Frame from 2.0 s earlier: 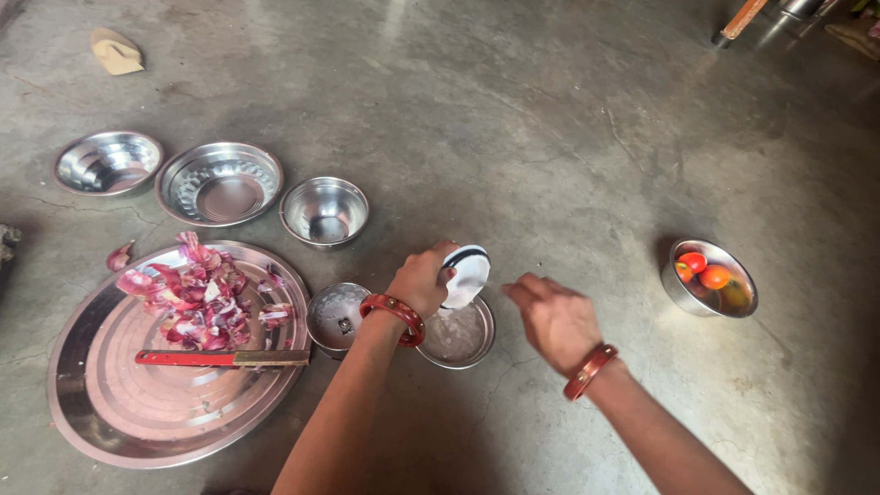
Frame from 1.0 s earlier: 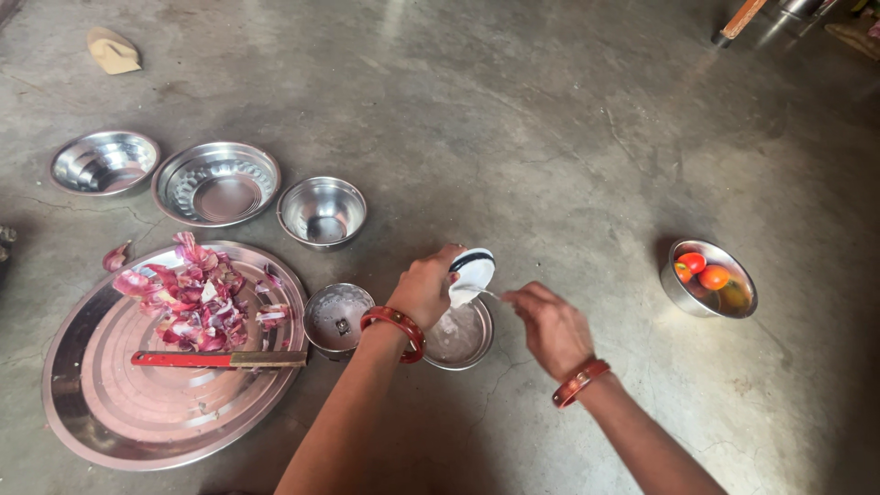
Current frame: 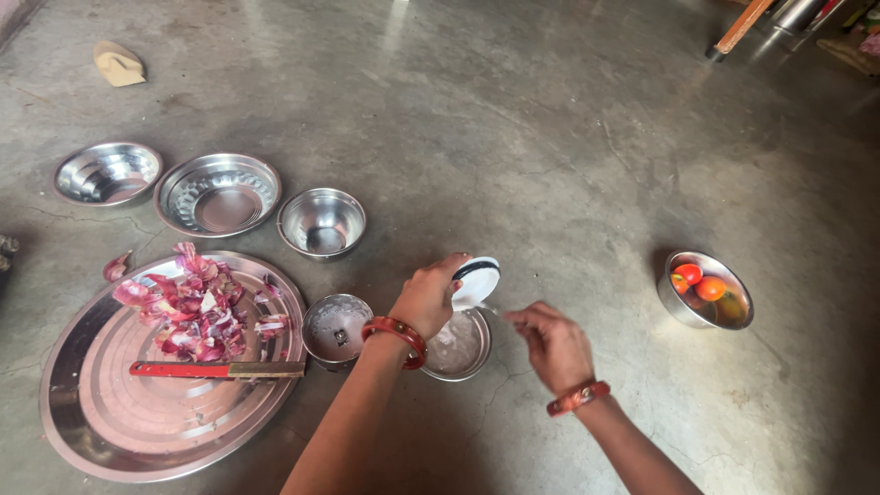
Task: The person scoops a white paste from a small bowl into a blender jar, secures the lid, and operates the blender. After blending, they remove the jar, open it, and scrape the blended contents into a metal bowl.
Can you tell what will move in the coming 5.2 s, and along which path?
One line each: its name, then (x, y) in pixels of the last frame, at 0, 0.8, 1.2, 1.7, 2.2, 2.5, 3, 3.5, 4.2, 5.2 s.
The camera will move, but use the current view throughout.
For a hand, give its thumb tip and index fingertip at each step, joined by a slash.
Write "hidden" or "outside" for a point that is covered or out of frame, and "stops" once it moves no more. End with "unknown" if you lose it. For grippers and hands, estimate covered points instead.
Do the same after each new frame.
white blender jar lid with dark rim: (473, 283) (468, 279) (459, 271) (452, 266) (460, 265) (457, 268) (456, 270) (444, 273) (445, 272) (403, 275)
steel spoon: (495, 311) (484, 297) (487, 317) (515, 304) (498, 298) (482, 299) (489, 310) (491, 336) (500, 339) (496, 349)
left hand: (456, 285)/(470, 259) (451, 286)/(462, 257) (438, 274)/(446, 247) (431, 268)/(436, 241) (445, 269)/(442, 245) (446, 283)/(440, 251) (442, 282)/(439, 250) (432, 280)/(427, 254) (432, 277)/(425, 252) (375, 273)/(377, 256)
right hand: (523, 328)/(508, 316) (519, 319)/(494, 304) (513, 326)/(500, 317) (541, 313)/(526, 307) (525, 304)/(510, 301) (515, 308)/(496, 304) (518, 314)/(499, 309) (521, 342)/(496, 333) (543, 342)/(519, 332) (502, 335)/(509, 313)

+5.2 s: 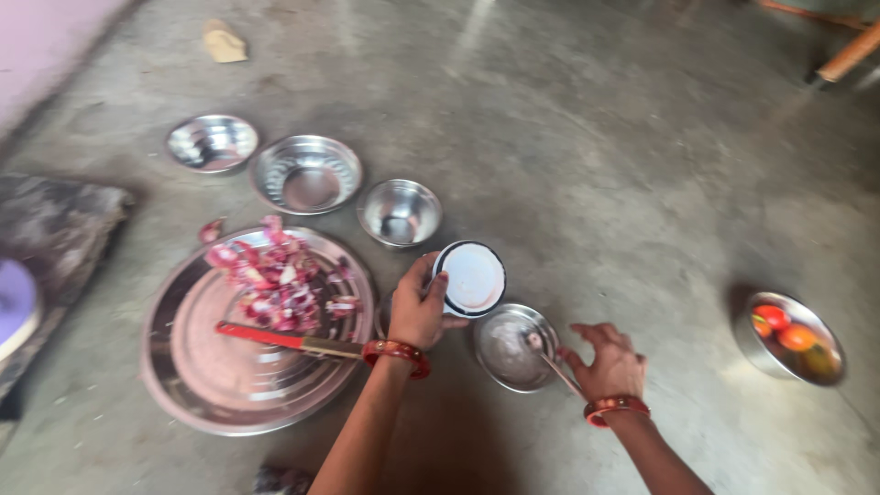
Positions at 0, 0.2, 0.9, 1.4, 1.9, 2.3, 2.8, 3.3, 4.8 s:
white blender jar lid with dark rim: (469, 278) (413, 273) (216, 319) (211, 335) stops
steel spoon: (554, 364) (553, 364) (551, 365) (551, 365) (551, 365) (551, 365) (551, 365) (534, 358) (552, 327)
steel blender jar with purple base: (406, 322) (406, 322) (406, 322) (406, 322) (406, 322) (425, 305) (485, 303) (499, 306) (526, 316)
left hand: (444, 272)/(447, 255) (380, 271)/(380, 255) (179, 328)/(164, 314) (180, 339)/(149, 320) (309, 309)/(284, 267) (382, 287)/(360, 263) (462, 266)/(492, 270) (467, 271)/(491, 278) (498, 277)/(517, 286)
right hand: (561, 351)/(571, 330) (503, 290)/(507, 274) (256, 284)/(260, 286) (254, 297)/(244, 285) (369, 315)/(364, 266) (424, 340)/(418, 260) (482, 353)/(475, 226) (533, 364)/(571, 348) (570, 348)/(555, 325)

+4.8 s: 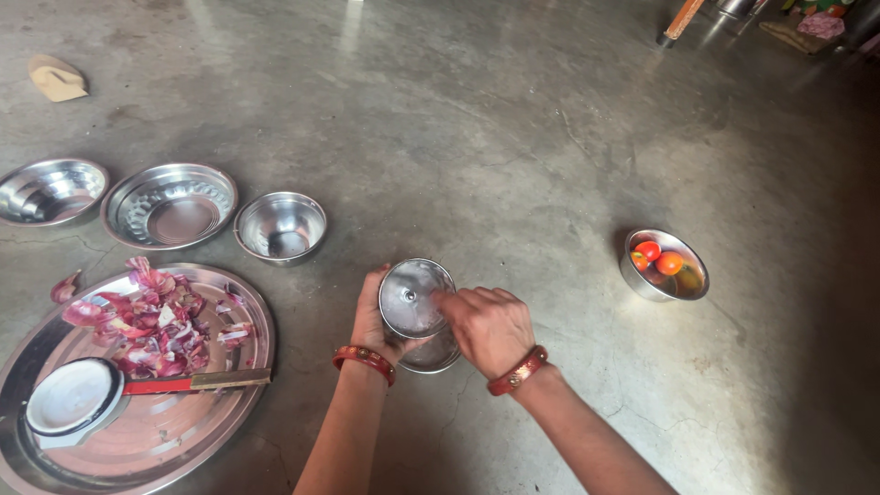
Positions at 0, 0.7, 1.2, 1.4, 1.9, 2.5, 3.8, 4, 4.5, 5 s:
steel spoon: (432, 301) (450, 282) (453, 298) (454, 302) (463, 300) (467, 306) (459, 304) (456, 298) (449, 283) (466, 280)
steel blender jar with purple base: (415, 297) (422, 293) (413, 282) (416, 281) (424, 281) (419, 282) (427, 266) (427, 262) (441, 262) (433, 271)
left hand: (382, 265)/(408, 271) (403, 258)/(386, 268) (422, 269)/(382, 253) (430, 279)/(388, 251) (448, 290)/(395, 247) (436, 287)/(388, 249) (440, 274)/(384, 236) (435, 254)/(387, 233) (430, 238)/(404, 235) (430, 241)/(390, 246)
right hand: (455, 317)/(437, 298) (478, 303)/(461, 286) (480, 315)/(463, 307) (486, 317)/(466, 308) (500, 325)/(474, 305) (502, 342)/(478, 314) (496, 333)/(472, 307) (498, 345)/(478, 316) (484, 315)/(454, 284) (498, 313)/(471, 281)

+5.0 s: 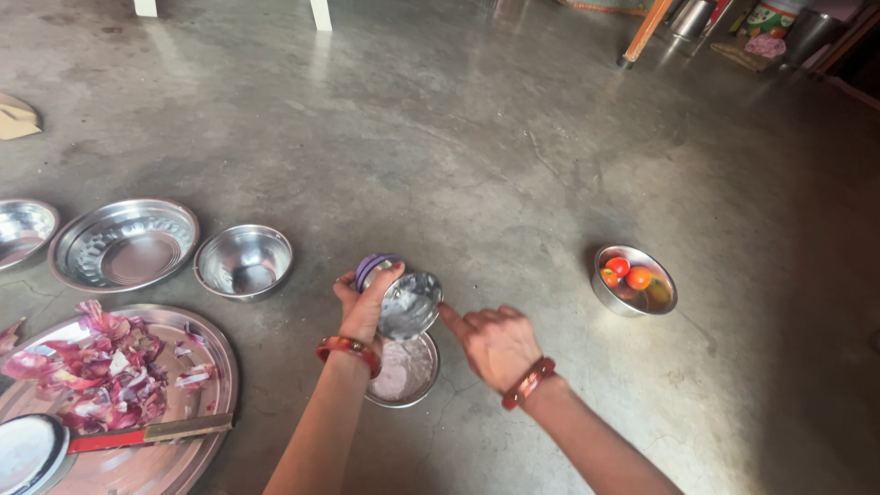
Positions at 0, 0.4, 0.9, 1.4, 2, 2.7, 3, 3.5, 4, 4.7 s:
steel spoon: (436, 304) (432, 314) (442, 296) (424, 295) (432, 292) (449, 303) (435, 334) (444, 318) (441, 299) (440, 294)
steel blender jar with purple base: (401, 296) (399, 296) (401, 290) (412, 275) (407, 253) (417, 267) (416, 270) (421, 281) (408, 273) (401, 261)
left hand: (398, 265)/(359, 270) (398, 270)/(355, 269) (391, 266)/(362, 258) (431, 249)/(385, 228) (427, 246)/(375, 209) (439, 276)/(392, 226) (442, 280)/(387, 226) (445, 295)/(392, 241) (426, 259)/(370, 240) (420, 253)/(366, 228)
right hand: (471, 335)/(441, 304) (458, 341)/(433, 312) (472, 331)/(447, 298) (469, 333)/(436, 306) (463, 331)/(440, 295) (477, 345)/(457, 308) (467, 374)/(446, 332) (466, 366)/(450, 326) (465, 340)/(447, 303) (469, 345)/(450, 311)

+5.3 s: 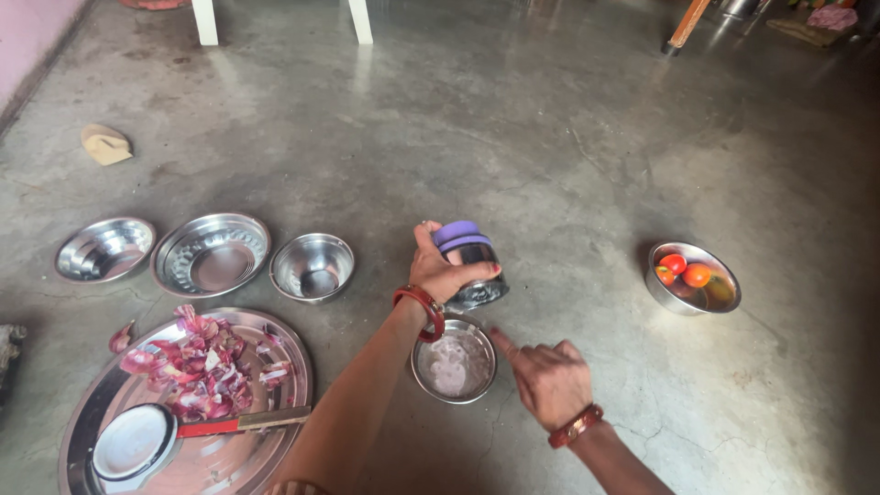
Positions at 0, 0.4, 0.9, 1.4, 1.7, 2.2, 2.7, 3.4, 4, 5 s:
steel spoon: (485, 326) (483, 320) (499, 305) (500, 309) (493, 292) (498, 298) (496, 310) (495, 291) (497, 264) (487, 237)
steel blender jar with purple base: (470, 265) (470, 269) (467, 274) (451, 274) (458, 286) (459, 268) (465, 273) (465, 254) (465, 244) (473, 234)
left hand: (496, 269)/(437, 228) (494, 264)/(431, 231) (492, 264)/(429, 240) (474, 255)/(407, 242) (480, 268)/(411, 256) (477, 274)/(429, 233) (475, 275)/(441, 232) (453, 217)/(416, 228) (447, 204)/(417, 227) (452, 190)/(428, 220)
right hand: (521, 365)/(496, 328) (515, 354)/(490, 319) (522, 340)/(508, 313) (526, 341)/(504, 316) (518, 326)/(498, 296) (522, 333)/(501, 303) (518, 351)/(501, 313) (516, 327)/(502, 299) (507, 277)/(497, 262) (500, 251)/(493, 233)

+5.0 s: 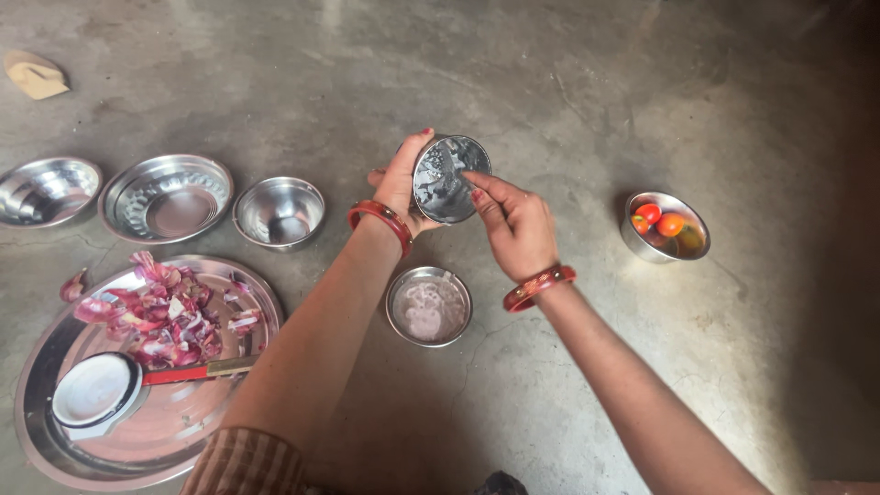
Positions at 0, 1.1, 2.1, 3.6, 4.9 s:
steel spoon: (463, 179) (442, 199) (453, 203) (469, 204) (463, 214)
steel blender jar with purple base: (450, 179) (438, 182) (425, 180) (436, 172) (433, 193)
left hand: (427, 128)/(403, 165) (414, 133)/(382, 168) (416, 136)/(376, 152) (414, 131)/(395, 147) (450, 166)/(386, 160)
right hand: (476, 193)/(470, 175) (465, 232)/(447, 204) (490, 227)/(460, 209) (484, 221)/(484, 215) (489, 250)/(469, 222)

